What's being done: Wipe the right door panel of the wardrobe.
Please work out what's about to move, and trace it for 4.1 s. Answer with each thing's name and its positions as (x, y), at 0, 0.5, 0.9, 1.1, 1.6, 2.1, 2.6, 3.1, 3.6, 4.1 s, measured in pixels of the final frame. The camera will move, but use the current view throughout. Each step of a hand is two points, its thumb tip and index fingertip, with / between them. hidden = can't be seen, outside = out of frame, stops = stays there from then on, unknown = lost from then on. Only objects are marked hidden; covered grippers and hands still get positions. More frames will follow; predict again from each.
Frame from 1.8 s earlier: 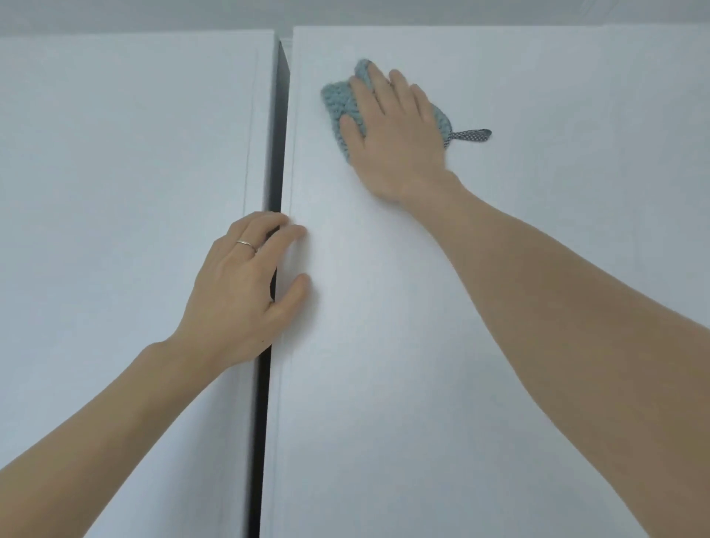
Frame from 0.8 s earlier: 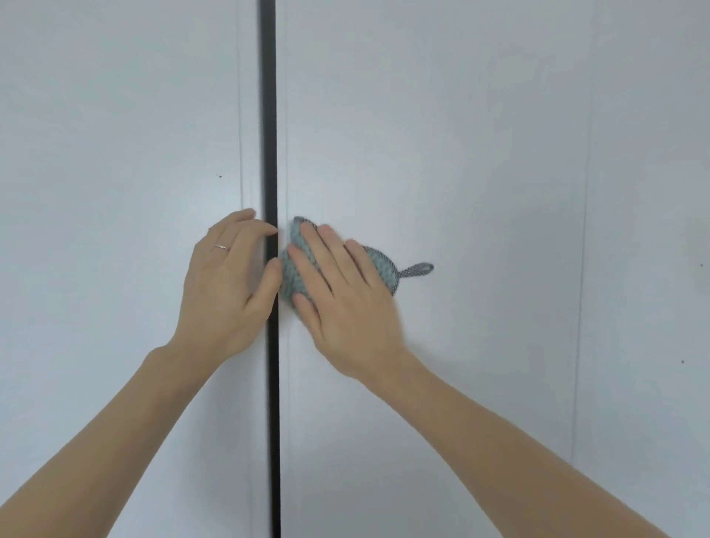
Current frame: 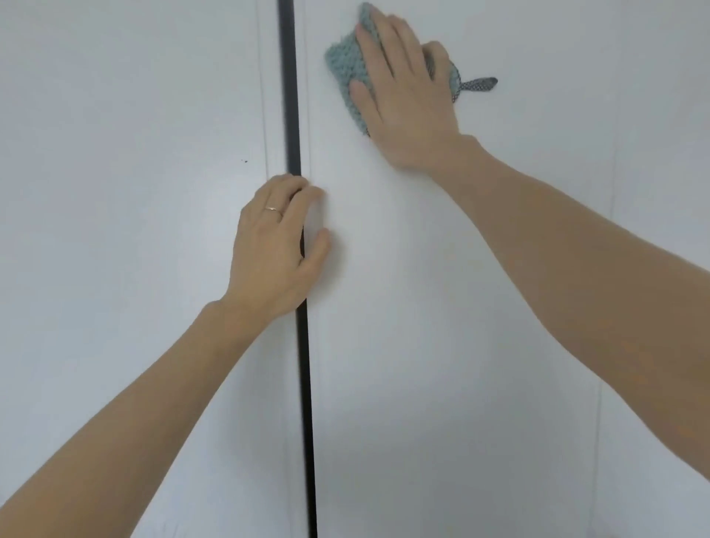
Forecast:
blue-green cleaning cloth: (386, 72) (450, 420) (488, 222) (529, 89) (564, 400) (565, 250) (439, 519) (436, 492) outside outside
left hand: (318, 229)/(314, 199) (345, 361)/(332, 314) (367, 335)/(344, 285) (376, 264)/(355, 219) (399, 351)/(379, 306) (396, 393)/(382, 350) (370, 478)/(370, 430) (333, 491)/(342, 451) (334, 492)/(342, 453) outside/(423, 497)
right hand: (365, 80)/(372, 35) (430, 428)/(437, 383) (469, 230)/(471, 187) (514, 82)/(518, 42) (552, 398)/(564, 360) (552, 248)/(563, 210) (414, 530)/(420, 485) (414, 488)/(439, 452) outside outside

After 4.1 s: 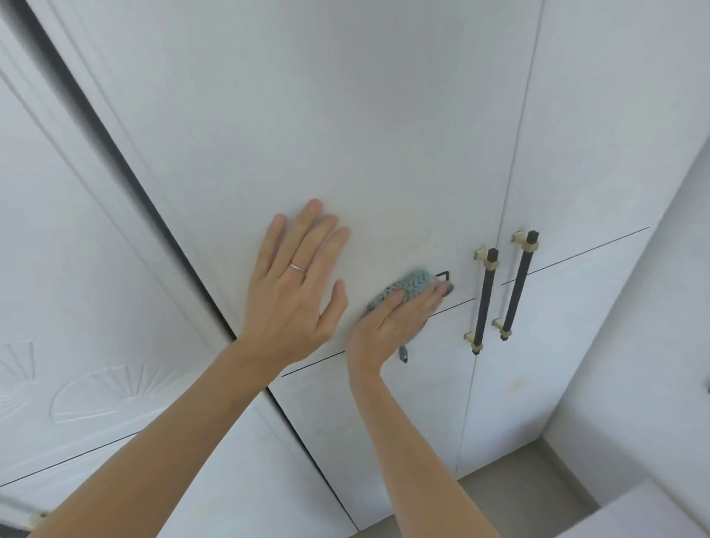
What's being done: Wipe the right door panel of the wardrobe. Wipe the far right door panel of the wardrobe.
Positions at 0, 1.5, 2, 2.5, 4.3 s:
blue-green cleaning cloth: (406, 300) (438, 252) (458, 174) (488, 56) outside
left hand: (330, 268)/(329, 223) (436, 214)/(435, 177) unknown
right hand: (406, 292)/(437, 282) (399, 249)/(454, 227) unknown

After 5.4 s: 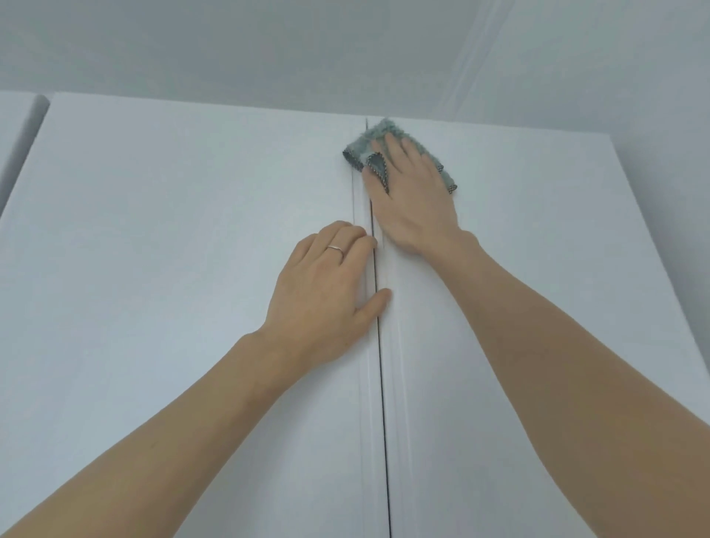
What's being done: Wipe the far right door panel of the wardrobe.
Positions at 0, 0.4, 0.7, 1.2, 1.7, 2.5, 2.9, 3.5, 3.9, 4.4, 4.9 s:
blue-green cleaning cloth: (396, 162) (469, 158) (409, 162) (554, 182) (504, 187) (416, 155) (582, 175) (410, 179) (530, 193) (579, 199) (456, 229)
left hand: (384, 288)/(365, 253) (380, 286)/(363, 252) (382, 287)/(364, 251) (382, 290)/(371, 258) (369, 289)/(368, 259) (387, 284)/(381, 258) (389, 282)/(384, 256) (385, 283)/(379, 258) (389, 283)/(382, 256) (384, 284)/(381, 254) (380, 285)/(374, 262)
right hand: (368, 169)/(379, 137) (435, 148)/(456, 128) (385, 170)/(393, 135) (523, 169)/(551, 152) (478, 190)/(489, 157) (395, 164)/(399, 132) (558, 168)/(582, 148) (386, 190)/(388, 155) (508, 194)/(525, 162) (551, 188)/(571, 166) (435, 245)/(429, 205)

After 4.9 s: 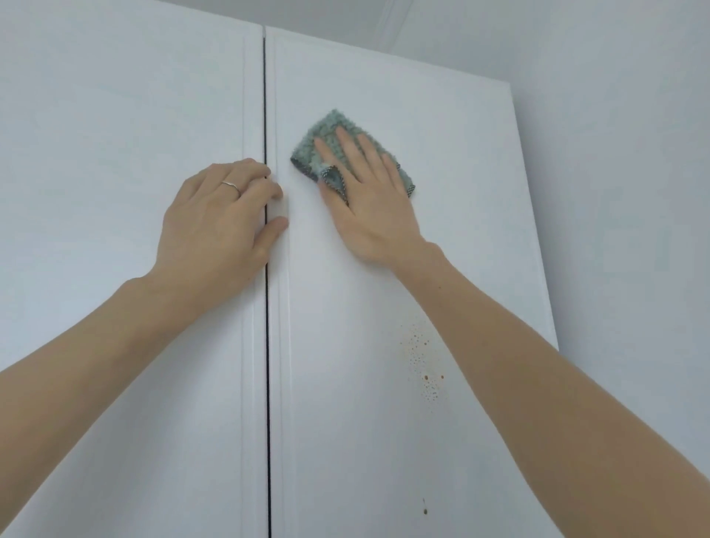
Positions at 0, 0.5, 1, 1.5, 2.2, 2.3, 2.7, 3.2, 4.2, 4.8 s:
blue-green cleaning cloth: (349, 164) (454, 186) (381, 214) (480, 227) (474, 260) (510, 270) (332, 280) (484, 287) (495, 353) (319, 405)
left hand: (270, 219)/(264, 195) (256, 249)/(256, 207) (264, 264)/(251, 203) (268, 273)/(261, 214) (264, 311)/(268, 251) (260, 309)/(266, 262) (249, 326)/(260, 261) (281, 346)/(282, 300) (287, 393)/(277, 339) (278, 382)/(273, 324)
right hand: (327, 180)/(324, 137) (423, 175)/(457, 151) (358, 236)/(363, 190) (451, 214)/(484, 191) (446, 269)/(459, 229) (482, 267)/(506, 233) (296, 314)/(305, 256) (462, 296)/(475, 256) (469, 362)/(483, 318) (290, 459)/(285, 392)

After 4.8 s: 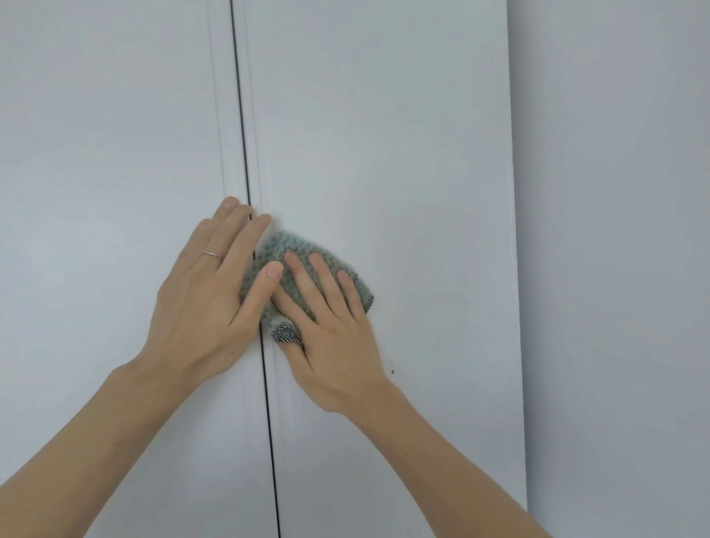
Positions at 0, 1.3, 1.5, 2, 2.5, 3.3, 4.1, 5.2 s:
blue-green cleaning cloth: (305, 286) (452, 302) (508, 308) (322, 371) (494, 348) (417, 386) (312, 455) outside
left hand: (269, 259)/(259, 214) (284, 301)/(267, 256) (283, 308)/(265, 263) (279, 332)/(260, 289) (285, 337)/(269, 298) (290, 365)/(277, 325) (291, 407)/(278, 358) (298, 483)/(286, 427)
right hand: (282, 328)/(275, 275) (430, 322)/(442, 277) (491, 298)/(528, 286) (295, 413)/(285, 356) (471, 350)/(495, 319) (404, 419)/(398, 367) (287, 500)/(281, 438) outside/(304, 522)

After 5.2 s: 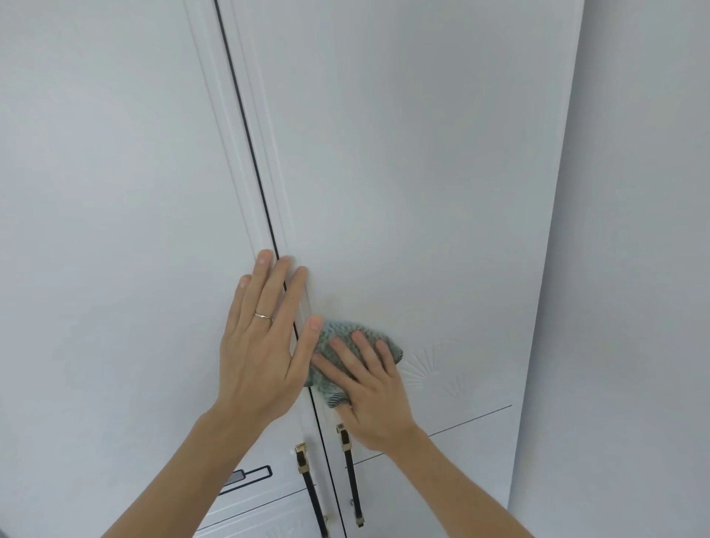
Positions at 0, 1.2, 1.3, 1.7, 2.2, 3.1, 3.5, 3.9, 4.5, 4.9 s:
blue-green cleaning cloth: (351, 359) (486, 358) (495, 379) (493, 392) (430, 409) (363, 458) (400, 436) (395, 426) (354, 396) (338, 310)
left hand: (308, 309)/(294, 264) (328, 337)/(300, 290) (326, 338)/(298, 291) (328, 337)/(298, 290) (322, 338)/(298, 292) (315, 338)/(298, 294) (316, 340)/(299, 294) (312, 344)/(300, 298) (299, 344)/(294, 301) (287, 283)/(279, 239)
right hand: (336, 388)/(321, 346) (464, 357)/(500, 338) (478, 372)/(517, 365) (489, 381)/(520, 381) (404, 424)/(432, 392) (386, 466)/(354, 460) (416, 443)/(382, 438) (411, 433)/(372, 430) (367, 406)/(326, 398) (345, 326)/(301, 307)

